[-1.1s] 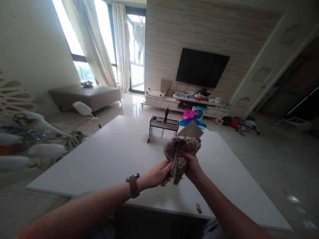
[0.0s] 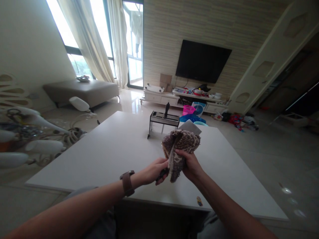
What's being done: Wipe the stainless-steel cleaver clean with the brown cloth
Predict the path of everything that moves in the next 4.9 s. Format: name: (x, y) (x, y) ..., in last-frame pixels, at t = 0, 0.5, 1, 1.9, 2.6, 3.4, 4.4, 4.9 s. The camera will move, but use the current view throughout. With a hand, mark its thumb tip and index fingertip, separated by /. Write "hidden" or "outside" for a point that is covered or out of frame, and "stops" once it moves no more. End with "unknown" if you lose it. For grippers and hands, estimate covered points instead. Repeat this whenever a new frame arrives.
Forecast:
right hand: (176, 150)/(177, 146) (179, 146)/(182, 139) (170, 151)/(174, 142) stops

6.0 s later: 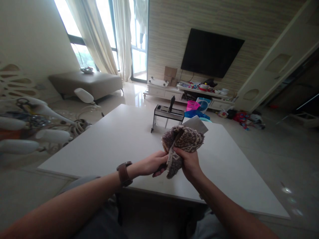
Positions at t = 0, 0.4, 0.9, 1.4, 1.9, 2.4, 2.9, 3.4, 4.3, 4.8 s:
stainless-steel cleaver with black handle: (192, 127) (188, 126) (180, 144) (175, 150) (176, 150) (174, 150) (171, 145) (155, 120) (163, 123) (162, 123)
brown patterned cloth: (182, 145) (183, 145) (200, 137) (197, 146) (198, 145) (197, 146) (197, 143) (191, 147) (164, 160) (163, 160)
left hand: (174, 155)/(168, 165) (170, 152)/(167, 163) (172, 159)/(168, 169) (165, 162)/(158, 172) (167, 161)/(159, 172) (161, 164)/(153, 168) (156, 155)/(154, 154) (154, 141)/(145, 144) (155, 146)/(145, 149) (155, 145)/(145, 149)
right hand: (175, 148)/(179, 141) (177, 148)/(179, 141) (195, 138)/(198, 135) (195, 148)/(195, 141) (197, 145)/(196, 139) (197, 148)/(196, 139) (195, 141)/(196, 138) (199, 144)/(194, 140) (179, 162)/(175, 160) (175, 164)/(172, 161)

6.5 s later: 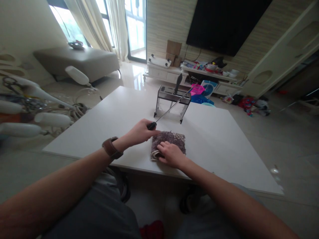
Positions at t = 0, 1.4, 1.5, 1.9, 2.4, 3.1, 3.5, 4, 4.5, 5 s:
stainless-steel cleaver with black handle: (170, 108) (173, 113) (174, 113) (179, 114) (179, 112) (189, 112) (194, 113) (192, 112) (192, 114) (183, 118)
brown patterned cloth: (168, 145) (168, 148) (167, 148) (171, 150) (171, 150) (171, 150) (169, 148) (169, 149) (166, 141) (164, 122)
left hand: (161, 133)/(151, 135) (162, 136)/(153, 138) (163, 136)/(154, 139) (166, 138)/(157, 141) (173, 145)/(166, 143) (175, 144)/(174, 139) (161, 154)/(157, 143) (161, 151)/(158, 147) (161, 137)/(165, 136) (154, 113)/(162, 113)
right hand: (159, 158)/(159, 152) (181, 148)/(183, 147) (181, 153)/(180, 151) (182, 149)/(182, 147) (174, 140)/(169, 140) (188, 129)/(187, 133) (196, 134)/(195, 135) (196, 133)/(194, 135) (197, 131)/(196, 137) (189, 134)/(188, 139)

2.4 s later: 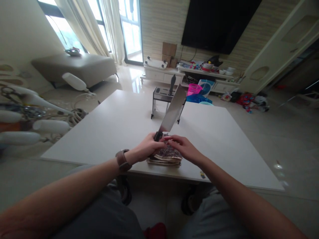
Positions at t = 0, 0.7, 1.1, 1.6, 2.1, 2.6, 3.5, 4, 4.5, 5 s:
stainless-steel cleaver with black handle: (172, 113) (183, 112) (187, 113) (186, 111) (185, 114) (177, 118) (165, 114) (160, 126) (157, 134) (159, 137)
brown patterned cloth: (165, 153) (165, 153) (166, 149) (165, 150) (162, 142) (157, 123) (150, 118) (146, 115) (139, 115) (141, 122)
left hand: (168, 145)/(161, 144) (171, 145)/(170, 139) (158, 155)/(154, 145) (158, 152)/(156, 148) (157, 138)/(161, 137) (147, 115)/(157, 115) unknown
right hand: (168, 141)/(164, 140) (183, 129)/(183, 133) (191, 133)/(191, 135) (190, 132)/(190, 134) (191, 130)/(191, 136) (183, 134)/(182, 139) (168, 142)/(170, 146) (168, 143)/(168, 147) (174, 143)/(175, 147) (173, 144)/(174, 147)

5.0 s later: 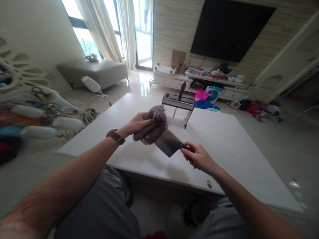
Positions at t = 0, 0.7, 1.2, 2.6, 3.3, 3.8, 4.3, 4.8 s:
stainless-steel cleaver with black handle: (167, 141) (169, 136) (173, 125) (175, 119) (176, 118) (178, 118) (176, 115) (179, 118)
brown patterned cloth: (152, 125) (150, 125) hidden (163, 124) (166, 129) (165, 126) (171, 133) (164, 129)
right hand: (181, 149)/(181, 152) (181, 146)/(182, 150) (185, 142)/(185, 146) (180, 142)/(180, 147) (179, 144)/(182, 148) (184, 142)/(184, 145) (181, 145)/(181, 148) (185, 142)/(184, 147)

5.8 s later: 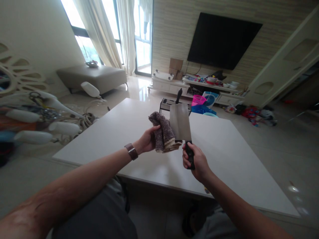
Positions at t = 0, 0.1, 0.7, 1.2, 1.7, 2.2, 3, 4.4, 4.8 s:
stainless-steel cleaver with black handle: (180, 125) (177, 126) (171, 128) (165, 136) (170, 132) (171, 129) (165, 140) (167, 139) (172, 129)
brown patterned cloth: (163, 133) (164, 134) (162, 131) (149, 121) (158, 130) (163, 134) (155, 127) (157, 128) (162, 132)
left hand: (162, 127)/(169, 127) (164, 129)/(170, 129) (167, 129)/(165, 126) (154, 119)/(154, 117) (161, 126)/(165, 126) (166, 132)/(168, 130) (158, 124)/(160, 122) (159, 125)/(162, 124) (165, 129)/(167, 127)
right hand: (187, 143)/(184, 147) (183, 144)/(182, 150) (176, 148)/(175, 153) (175, 153)/(174, 158) (177, 150)/(175, 154) (174, 152)/(174, 155) (171, 158)/(173, 159) (173, 154)/(174, 158) (174, 152)/(175, 155)

